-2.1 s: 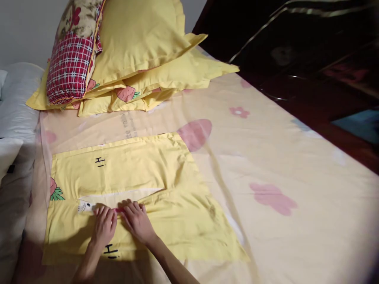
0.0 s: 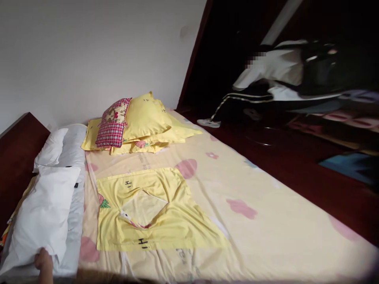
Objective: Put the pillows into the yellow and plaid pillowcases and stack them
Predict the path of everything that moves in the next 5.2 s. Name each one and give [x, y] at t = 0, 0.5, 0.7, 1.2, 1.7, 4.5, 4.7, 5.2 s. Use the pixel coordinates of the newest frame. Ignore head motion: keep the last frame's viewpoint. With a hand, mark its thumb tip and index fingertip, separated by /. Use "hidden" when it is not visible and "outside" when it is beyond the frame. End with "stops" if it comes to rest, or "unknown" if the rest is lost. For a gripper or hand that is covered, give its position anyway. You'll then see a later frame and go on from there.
yellow rabbit-print pillowcase: [151, 211] [151, 211] [151, 211] [151, 211] [151, 211] [123, 207] [124, 216] [124, 202]
white pillow with dark blue band: hidden [72, 204] [133, 204] [170, 190] [174, 210] [185, 207] [185, 207] [177, 197]

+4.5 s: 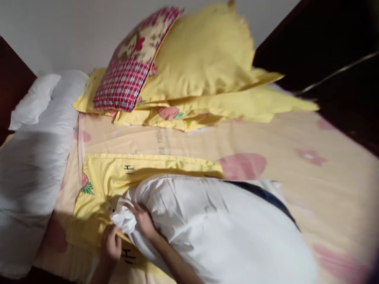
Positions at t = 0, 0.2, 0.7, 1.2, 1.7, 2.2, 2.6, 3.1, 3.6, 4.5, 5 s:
yellow rabbit-print pillowcase: [110, 193] [109, 203] [112, 187] [116, 184] [124, 178] [122, 181] [122, 182] [120, 183] [113, 186] [114, 195] [115, 201]
white pillow with dark blue band: [219, 233] [221, 235] [214, 217] [207, 222] [210, 228] [203, 227] [201, 227] [205, 224] [200, 230] [195, 223] [201, 232]
left hand: [120, 233]/[127, 223] [128, 230]/[129, 218] [127, 243]/[131, 236] [121, 239]/[127, 235] [120, 194]/[123, 191] [124, 196]/[126, 199] [126, 201]/[129, 209] [124, 204]/[126, 211] [118, 236]/[117, 239] unknown
right hand: [135, 214]/[124, 205] [149, 210]/[138, 197] [133, 205]/[126, 198] [120, 213]/[116, 204] [146, 210]/[139, 188] [136, 196]/[134, 195] [146, 231]/[138, 212] [142, 223]/[133, 203] [148, 241]/[130, 229] [134, 241]/[125, 239] [132, 216]/[125, 204]

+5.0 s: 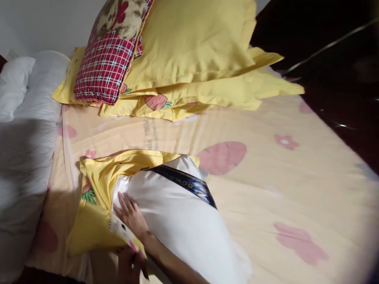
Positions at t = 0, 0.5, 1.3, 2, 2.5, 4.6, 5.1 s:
yellow rabbit-print pillowcase: [101, 201] [108, 190] [116, 191] [130, 180] [168, 175] hidden outside
white pillow with dark blue band: [181, 222] [181, 222] [186, 228] [192, 235] [188, 245] hidden outside
left hand: [140, 246]/[141, 255] [118, 217]/[122, 217] [133, 197]/[135, 197] [154, 187]/[149, 167] [153, 196]/[172, 186] unknown
right hand: [118, 213]/[112, 201] [140, 176]/[139, 166] unknown

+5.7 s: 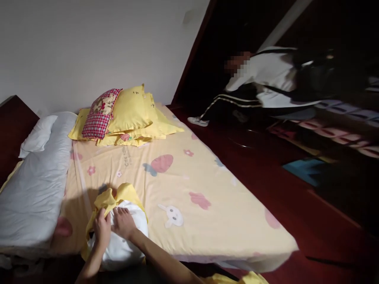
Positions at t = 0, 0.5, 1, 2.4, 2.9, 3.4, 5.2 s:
yellow rabbit-print pillowcase: [115, 201] [110, 202] [114, 199] [112, 200] [111, 207] [114, 216] [126, 210]
white pillow with dark blue band: [123, 237] [123, 228] [118, 233] [111, 236] [113, 240] [108, 247] [130, 204]
left hand: [108, 213]/[110, 214] [108, 214]/[111, 216] [98, 214]/[98, 212] [113, 207]/[117, 208] [107, 220]/[111, 224] unknown
right hand: [111, 222]/[112, 210] [102, 220]/[98, 214] [124, 222]/[123, 209] [111, 221]/[108, 212] [131, 212]/[127, 204] [124, 202]/[123, 197] unknown

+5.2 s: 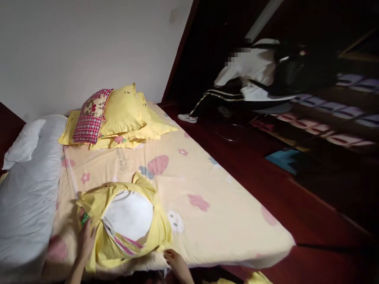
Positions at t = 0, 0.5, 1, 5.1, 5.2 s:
yellow rabbit-print pillowcase: [124, 225] [121, 215] [125, 221] [130, 216] [130, 217]
white pillow with dark blue band: [127, 217] [126, 219] [133, 230] [133, 208] [133, 210]

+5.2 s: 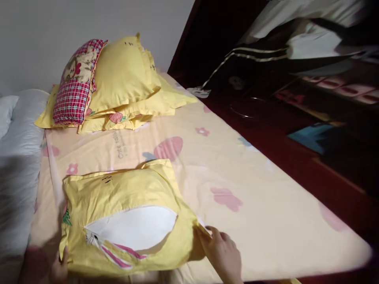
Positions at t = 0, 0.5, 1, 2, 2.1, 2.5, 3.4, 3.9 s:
yellow rabbit-print pillowcase: [127, 221] [125, 222] [127, 219] [130, 221] [126, 220] [130, 222] [133, 235] [136, 229]
white pillow with dark blue band: [133, 226] [140, 229] [136, 220] [136, 220] [136, 220] [135, 215] [135, 246] [142, 245]
left hand: [64, 244]/[64, 249] [141, 269]/[132, 230] [114, 237]/[110, 251] [95, 233]/[101, 232] [99, 218]/[103, 217] [94, 218]/[99, 216] [94, 238]/[97, 240] [128, 215]/[127, 199]
right hand: [199, 225]/[203, 231] [160, 251]/[167, 265] [142, 214]/[142, 218] [164, 222]/[161, 223] [154, 211]/[150, 214] [167, 211]/[164, 215] [174, 232]/[175, 240] [150, 194]/[147, 185]

